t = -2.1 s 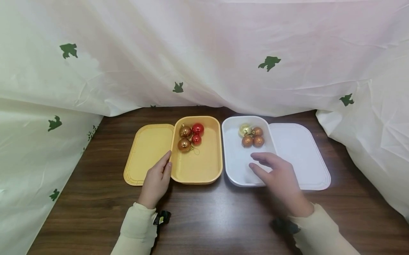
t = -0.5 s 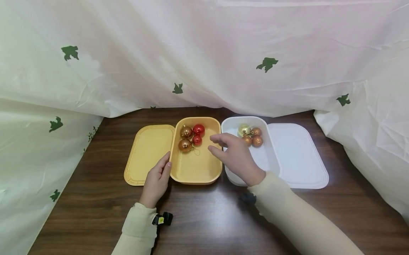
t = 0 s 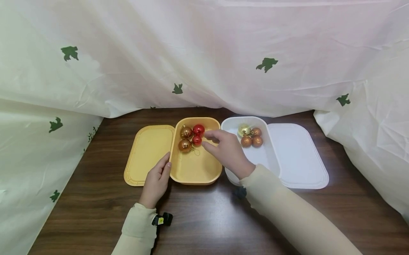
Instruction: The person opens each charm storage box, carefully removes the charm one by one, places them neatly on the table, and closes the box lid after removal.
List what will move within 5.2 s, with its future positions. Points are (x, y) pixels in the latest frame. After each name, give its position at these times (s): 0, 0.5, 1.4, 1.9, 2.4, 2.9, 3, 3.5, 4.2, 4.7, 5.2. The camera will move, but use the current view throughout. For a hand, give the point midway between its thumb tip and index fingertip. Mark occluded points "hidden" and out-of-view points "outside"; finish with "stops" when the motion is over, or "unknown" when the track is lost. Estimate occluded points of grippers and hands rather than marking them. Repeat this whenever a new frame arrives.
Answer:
right hand: (205, 140) (197, 135) (188, 132) (186, 126) (183, 125) (181, 129) (181, 131) (183, 143) stops

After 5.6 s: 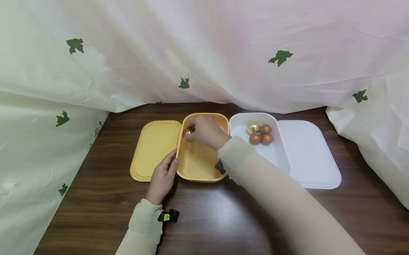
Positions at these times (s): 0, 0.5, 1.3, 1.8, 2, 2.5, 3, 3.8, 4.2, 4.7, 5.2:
shiny bronze ball ornament: (189, 133) (187, 137) (185, 159) (188, 166) (187, 168) (185, 178) (188, 187) (193, 195) (196, 196) (196, 195) (197, 193)
right hand: (188, 137) (186, 140) (185, 160) (189, 167) (188, 169) (185, 180) (187, 190) (193, 198) stops

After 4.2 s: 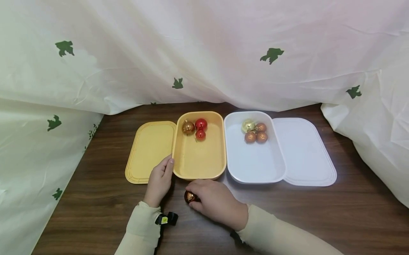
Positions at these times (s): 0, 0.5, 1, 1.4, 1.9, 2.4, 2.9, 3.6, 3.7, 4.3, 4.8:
right hand: (189, 199) (190, 198) (188, 196) (186, 192) (184, 173) (183, 161) (182, 147) (182, 137) (182, 136) (183, 132) (181, 126)

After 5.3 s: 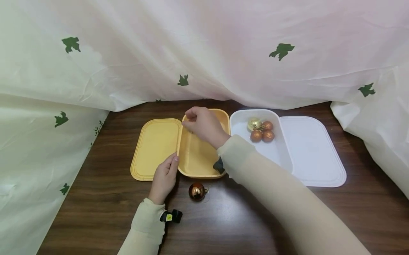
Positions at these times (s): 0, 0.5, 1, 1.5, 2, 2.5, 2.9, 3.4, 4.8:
shiny bronze ball ornament: (193, 126) (193, 126) (193, 127) (194, 129) (193, 129) (190, 125) (191, 124) (190, 129) (198, 161)
right hand: (186, 118) (191, 113) (193, 125) (193, 131) (194, 131) (191, 128) (190, 124) (188, 131) (198, 161)

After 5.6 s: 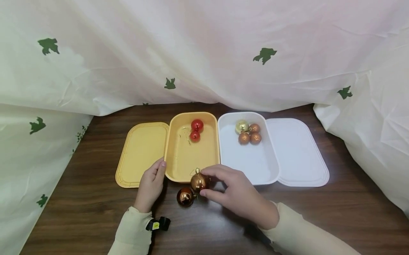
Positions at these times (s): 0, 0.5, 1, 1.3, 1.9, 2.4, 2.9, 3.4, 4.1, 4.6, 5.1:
shiny bronze ball ornament: (200, 183) (204, 195) (203, 197) (202, 197) (202, 197) (201, 194) (207, 191) stops
right hand: (202, 186) (206, 198) (206, 200) (205, 199) (205, 198) (209, 197) (211, 198) (214, 197) (217, 184) (213, 168) (207, 154)

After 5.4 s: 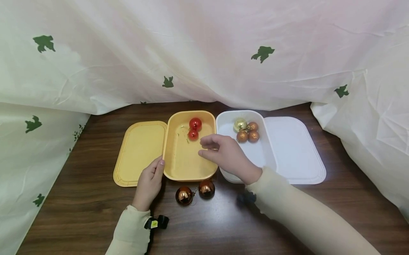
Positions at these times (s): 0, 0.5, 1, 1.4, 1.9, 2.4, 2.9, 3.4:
right hand: (202, 148) (197, 140) (192, 134) (189, 128) (188, 121) (188, 117) (186, 115) (192, 120)

